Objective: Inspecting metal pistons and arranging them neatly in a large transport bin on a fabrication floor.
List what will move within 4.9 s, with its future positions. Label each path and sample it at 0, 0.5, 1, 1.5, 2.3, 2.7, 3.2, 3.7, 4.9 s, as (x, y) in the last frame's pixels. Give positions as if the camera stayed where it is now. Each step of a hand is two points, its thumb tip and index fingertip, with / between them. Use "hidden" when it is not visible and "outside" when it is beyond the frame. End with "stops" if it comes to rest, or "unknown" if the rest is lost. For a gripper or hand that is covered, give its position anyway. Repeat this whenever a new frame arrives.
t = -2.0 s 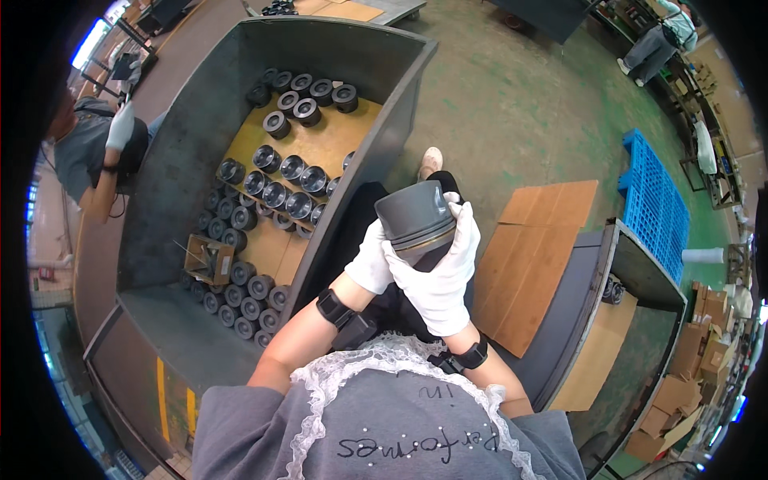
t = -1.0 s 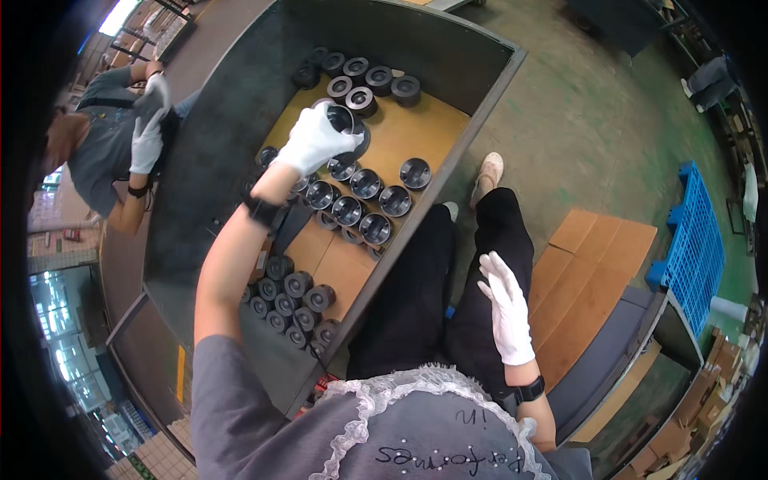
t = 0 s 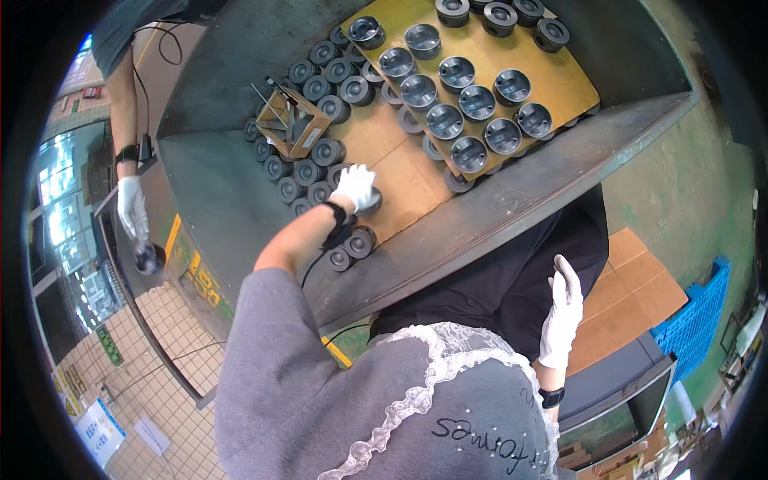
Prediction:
gray metal piston: (370, 200) (380, 200) (538, 265) (611, 317) (618, 324) (628, 318) (618, 311) (588, 293) hidden
left hand: (374, 194)/(370, 182) (383, 204)/(379, 186) (524, 249)/(523, 193) (600, 296)/(602, 286) (644, 278)/(626, 298) (618, 306)/(637, 283) (596, 340)/(633, 281) (568, 318)/(623, 247) (416, 95)/(414, 82)
right hand: (563, 276)/(563, 259) (555, 308)/(562, 292) (565, 273)/(570, 243) (642, 308)/(631, 288) (635, 323)/(620, 293) (606, 318)/(650, 316) (649, 336)/(652, 289) (637, 302)/(612, 243) (580, 260)/(579, 235)

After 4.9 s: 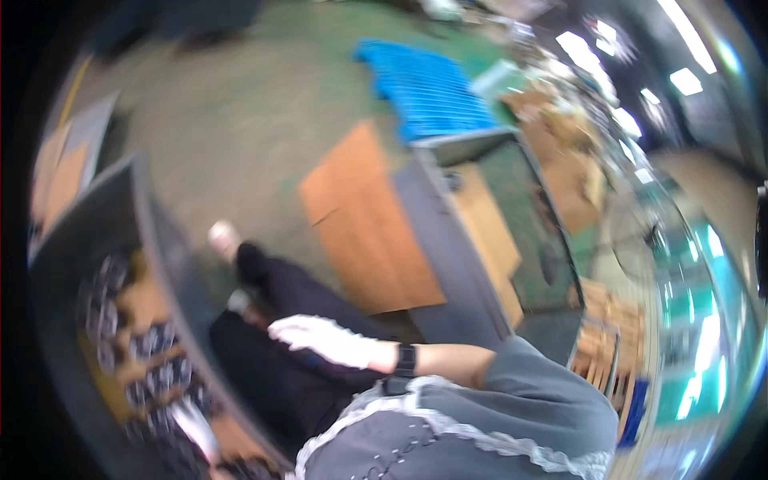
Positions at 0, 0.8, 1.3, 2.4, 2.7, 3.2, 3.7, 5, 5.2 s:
gray metal piston: hidden hidden hidden outside (272, 416) (338, 327) (313, 341) (320, 351) (355, 351)
left hand: (189, 401)/(179, 399) (244, 273)/(239, 262) (265, 295)/(266, 287) outside/(214, 459) (275, 436)/(242, 387) (294, 353)/(299, 331) (276, 337)/(281, 330) (347, 357)/(272, 353) (366, 358)/(299, 366)
right hand: (292, 339)/(275, 329) (338, 373)/(321, 351) (351, 379)/(331, 363) (296, 400)/(265, 390) (283, 360)/(254, 347) (339, 308)/(321, 301) (338, 302)/(303, 315) (337, 304)/(303, 295) (336, 302)/(293, 307)

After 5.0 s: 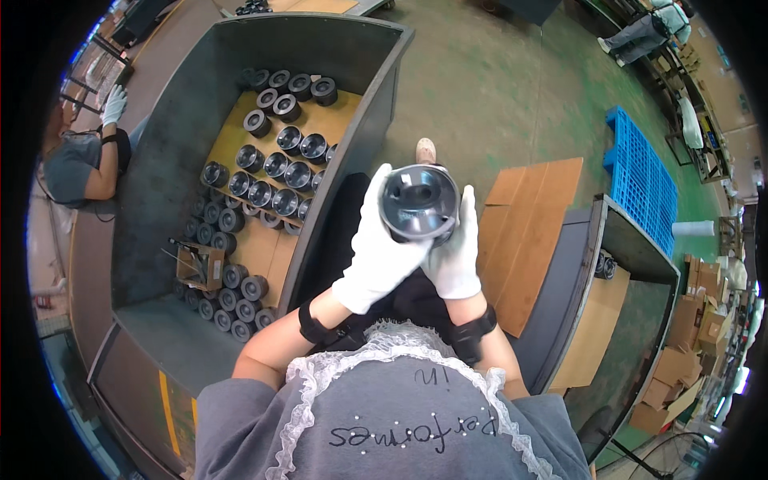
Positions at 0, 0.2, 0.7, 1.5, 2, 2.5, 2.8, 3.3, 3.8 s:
gray metal piston: (419, 203) (442, 224) (303, 191) (348, 117) (354, 127) (346, 128) stops
gray metal piston: (253, 287) (253, 287) (253, 287) (253, 287) (253, 287) (253, 287) (254, 285) (260, 255) (396, 210)
left hand: (430, 230)/(388, 169) (440, 249)/(402, 179) (310, 227)/(292, 159) (358, 122)/(340, 120) (360, 129)/(344, 136) (281, 307)/(263, 303) (270, 288)/(242, 288) (270, 258)/(251, 253) (393, 244)/(395, 166)
right hand: (459, 194)/(440, 174) (460, 191)/(425, 172) (421, 178)/(385, 170) (435, 207)/(423, 205) (446, 217)/(436, 215) (411, 223)/(408, 219) (420, 235)/(422, 232) (401, 231)/(399, 225) (433, 197)/(426, 182)

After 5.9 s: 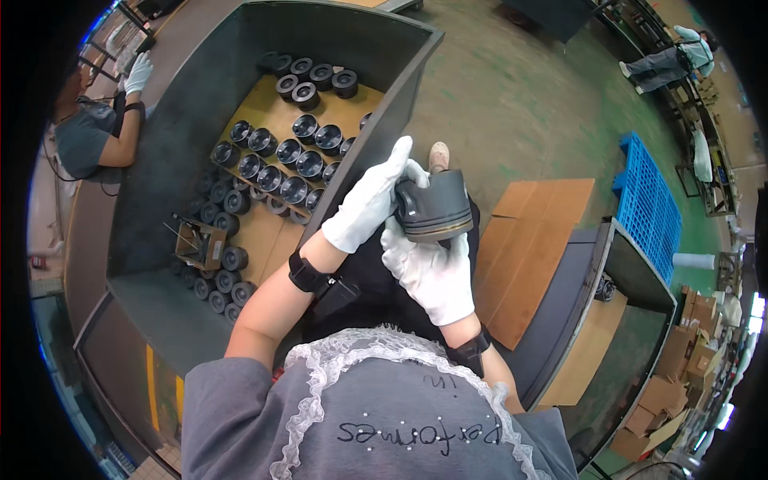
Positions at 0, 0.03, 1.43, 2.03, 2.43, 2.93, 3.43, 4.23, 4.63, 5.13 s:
gray metal piston: (433, 206) (434, 208) (421, 212) (458, 235) (398, 199) (312, 86) (348, 119) stops
gray metal piston: (242, 293) (242, 293) (242, 293) (242, 293) (242, 293) (242, 293) (242, 293) (242, 293) (243, 286) (270, 184)
left hand: (396, 145)/(422, 176) (402, 145)/(426, 185) (404, 193)/(430, 190) (437, 280)/(422, 190) (396, 231)/(389, 142) (324, 85)/(312, 84) (357, 123)/(341, 115) (266, 296)/(238, 302) (260, 284)/(232, 284) (257, 177)/(298, 172)
right hand: (459, 219)/(405, 210) (459, 218)/(407, 207) (398, 239)/(474, 199) (501, 206)/(458, 177) (467, 184)/(420, 162) (463, 206)/(447, 200) (459, 225)/(453, 218) (408, 232)/(408, 225) (418, 245)/(422, 236) (344, 231)/(349, 194)

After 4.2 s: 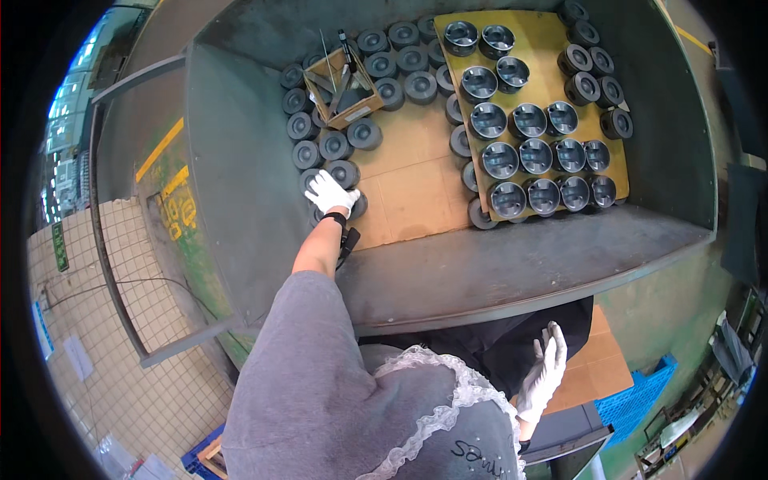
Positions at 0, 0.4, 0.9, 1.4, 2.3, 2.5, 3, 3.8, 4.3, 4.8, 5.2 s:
gray metal piston: (343, 174) (349, 174) (634, 387) (599, 409) (610, 446) (613, 436) (607, 456) (631, 453) (670, 134) (612, 124) (596, 120)
left hand: (357, 192)/(323, 171) (361, 175)/(334, 150) (578, 236)/(582, 246) (609, 348)/(585, 355) (636, 370)/(611, 385) (616, 384)/(628, 362) (613, 373)/(620, 377) (568, 390)/(633, 345) (634, 109)/(621, 77) (591, 118)/(589, 94) (581, 121)/(573, 96)
right hand: (556, 344)/(556, 326) (549, 356)/(553, 342) (563, 370)/(597, 352) (602, 388)/(603, 373) (601, 405)/(606, 378) (606, 421)/(612, 373) (570, 385)/(614, 429) (610, 386)/(610, 341) (581, 349)/(579, 326) (573, 352)/(570, 335) (573, 348)/(570, 331)

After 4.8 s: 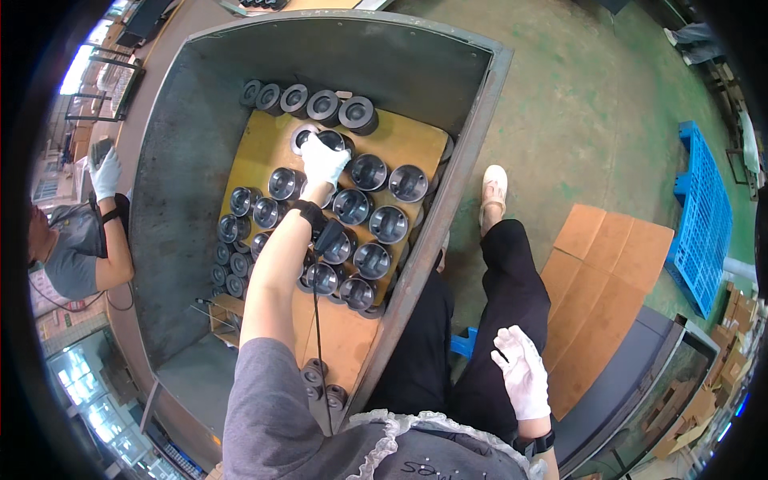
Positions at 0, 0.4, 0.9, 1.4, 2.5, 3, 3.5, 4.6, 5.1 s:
gray metal piston: (305, 138) (305, 138) (311, 139) (281, 137) (507, 460) outside outside (494, 478) (468, 477)
left hand: (343, 147)/(320, 136) (353, 150)/(326, 145) (332, 133)/(299, 133) (298, 132)/(266, 124) (488, 420)/(506, 405) outside (446, 407)/(469, 403) (473, 424)/(487, 421) (445, 415)/(496, 389)
right hand: (529, 344)/(514, 329) (521, 344)/(508, 328) (517, 339)/(505, 325) (523, 345)/(510, 328) (546, 401)/(521, 402) (557, 439)/(488, 425) (462, 451)/(535, 433) (539, 411)/(480, 413) (449, 435)/(543, 438)

